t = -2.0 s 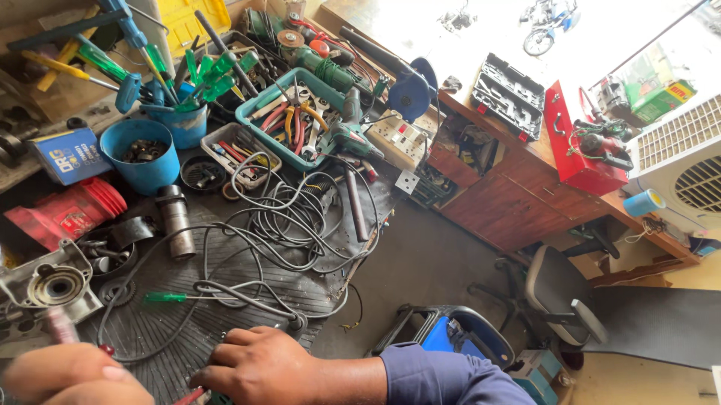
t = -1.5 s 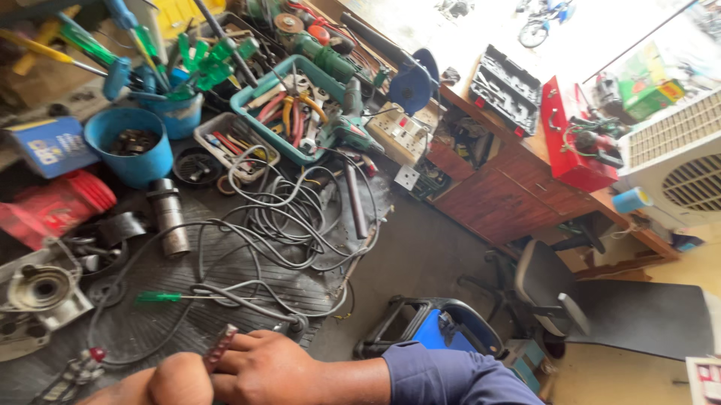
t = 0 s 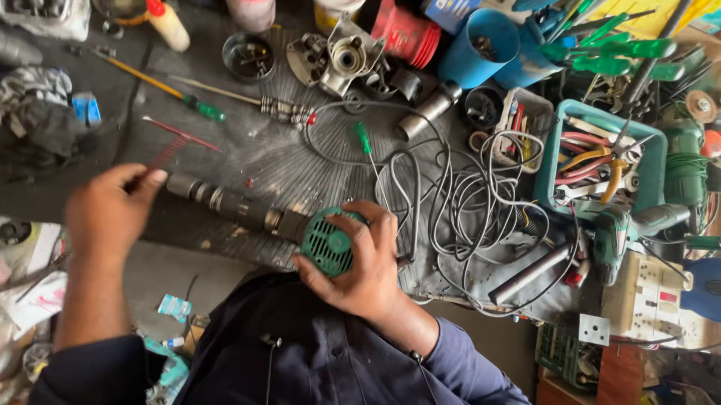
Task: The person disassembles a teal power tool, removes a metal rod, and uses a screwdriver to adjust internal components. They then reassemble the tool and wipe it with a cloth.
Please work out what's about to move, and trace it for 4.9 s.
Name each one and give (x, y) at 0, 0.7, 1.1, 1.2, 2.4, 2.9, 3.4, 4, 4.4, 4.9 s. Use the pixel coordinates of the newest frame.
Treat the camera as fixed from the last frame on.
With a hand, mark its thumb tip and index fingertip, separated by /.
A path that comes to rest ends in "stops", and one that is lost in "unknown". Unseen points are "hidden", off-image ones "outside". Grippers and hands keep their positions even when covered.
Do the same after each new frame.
teal power hammer tool: (310, 234) (328, 238) (345, 236) (340, 236) (336, 279) (345, 286) (350, 285) (295, 258) (297, 257) (299, 252)
red T-handle wrench: (167, 155) (118, 134) stops
dark grey rag: (39, 135) (39, 135) (39, 135) (39, 135) (39, 135) (39, 135) (69, 145) (106, 157) (287, 218) (243, 147)
left hand: (169, 168)/(145, 165) (248, 207)/(249, 171) (298, 261)/(314, 214) (280, 239)/(293, 209) (200, 168)/(203, 136) unknown
right hand: (298, 258)/(334, 217) (387, 274)/(402, 247) (403, 255)/(406, 248) (401, 248)/(407, 238) (387, 270)/(394, 249) (385, 273)/(395, 255) (386, 288)/(396, 269) (341, 332)/(387, 343) (295, 272)/(321, 255) (302, 269)/(324, 253)

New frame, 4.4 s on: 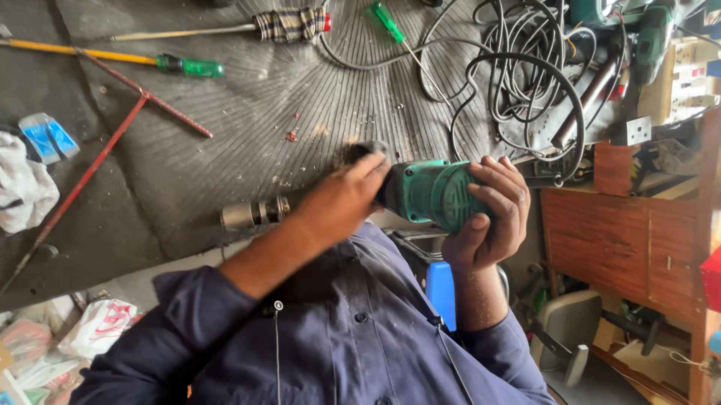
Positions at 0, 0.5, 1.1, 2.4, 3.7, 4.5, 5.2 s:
teal power hammer tool: (419, 194) (417, 188) (416, 191) (415, 193) (409, 185) (393, 127) (378, 116)
dark grey rag: (363, 158) (312, 93) (308, 120) hidden outside (37, 254) (37, 254)
left hand: (378, 203)/(387, 157) (291, 152)/(332, 110) (294, 153)/(308, 129) (286, 158)/(280, 141) (75, 245)/(43, 216) (332, 203)/(344, 159) (432, 128)/(370, 62)
right hand: (482, 214)/(474, 183) (488, 208)/(473, 180) (486, 220)/(471, 192) (485, 225)/(471, 195) (438, 185)/(483, 154) (439, 126)/(443, 110) (469, 144)/(467, 123)

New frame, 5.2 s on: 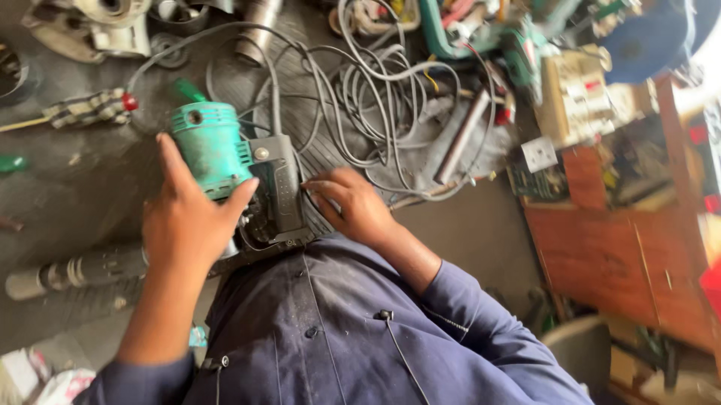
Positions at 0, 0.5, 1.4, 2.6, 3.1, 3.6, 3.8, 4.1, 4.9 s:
teal power hammer tool: (223, 180) (216, 199) (212, 197) (185, 214) (186, 205) (186, 203) (189, 197) (192, 197) (203, 213)
small carbon brush with brass end: hidden hidden hidden hidden hidden hidden hidden (61, 79) (179, 162)
left hand: (255, 190)/(162, 137) (241, 206)/(155, 153) (244, 207)/(165, 156) (31, 143)/(21, 130) outside outside outside (65, 95)/(54, 95) (188, 171)/(186, 159)
right hand: (316, 198)/(306, 178) (303, 144)/(301, 129) (218, 228)/(217, 164) (192, 217)/(201, 161) (191, 214)/(198, 157) (184, 214)/(197, 147) (179, 202)/(195, 120) (179, 198)/(194, 120) (190, 212)/(213, 138)

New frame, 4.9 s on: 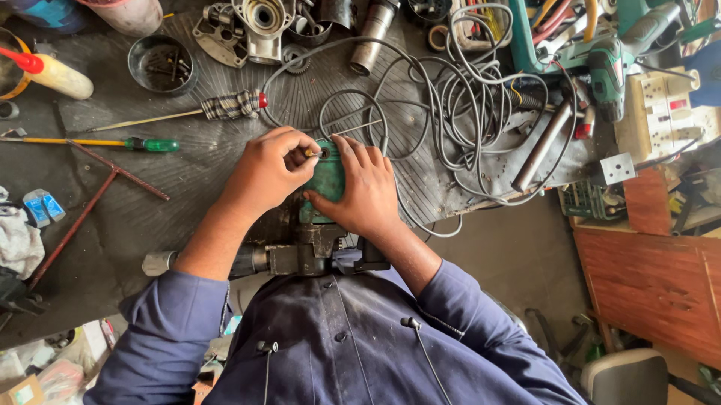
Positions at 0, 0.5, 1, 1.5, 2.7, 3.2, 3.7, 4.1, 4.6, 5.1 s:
small carbon brush with brass end: (310, 152) (316, 147) (320, 148) (324, 148) hidden hidden hidden hidden hidden hidden
left hand: (315, 160)/(315, 150) (318, 156)/(317, 147) (319, 149)/(322, 142) (327, 156)/(318, 148) (315, 165)/(321, 155) (315, 166)/(320, 156) (317, 169)/(317, 165) (316, 162)/(314, 161) (318, 165)/(318, 157) (311, 174)/(313, 156)

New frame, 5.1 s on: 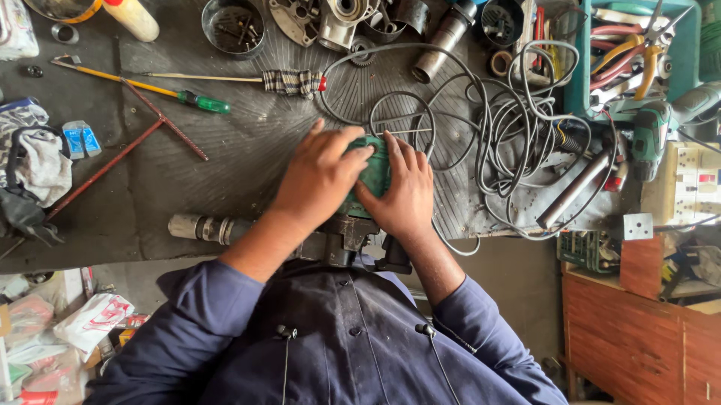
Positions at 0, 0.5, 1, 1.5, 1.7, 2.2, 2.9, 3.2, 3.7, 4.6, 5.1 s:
left hand: (360, 167)/(366, 150) (252, 43)/(256, 41) (260, 17)/(256, 13) (363, 145)/(359, 136) (373, 152)/(367, 144) (369, 150)/(369, 146) stops

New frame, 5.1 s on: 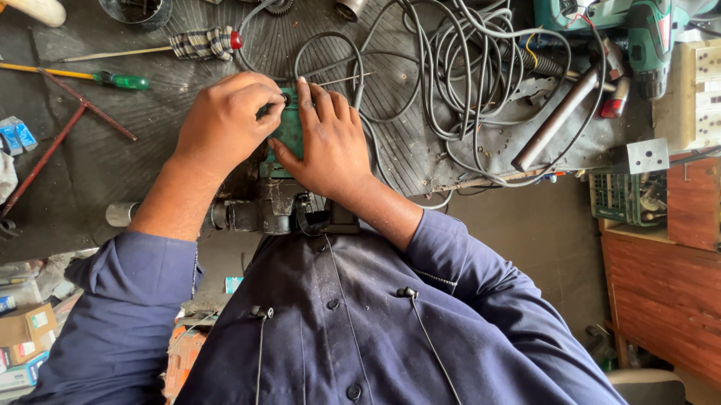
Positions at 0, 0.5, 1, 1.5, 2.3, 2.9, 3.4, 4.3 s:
yellow-shaft screwdriver with green handle: (74, 75) (74, 75) (74, 75) (74, 75) (60, 75) (77, 35) (175, 51) (187, 39)
small black brush cap: (284, 99) (286, 100) hidden hidden (282, 98) (282, 94) (282, 98) (188, 65)
left hand: (279, 105)/(273, 99) (281, 105)/(275, 101) (283, 107)/(278, 101) (253, 110)/(271, 101) (121, 93)/(115, 82) (78, 59)/outside (181, 59)/outside (156, 6)/outside
right hand: (276, 144)/(306, 77) (276, 143)/(305, 77) (276, 143)/(306, 77) (291, 106)/(283, 87) (288, 104)/(296, 96) (281, 107)/(289, 101) (282, 106)/(289, 101) (277, 112)/(288, 75)

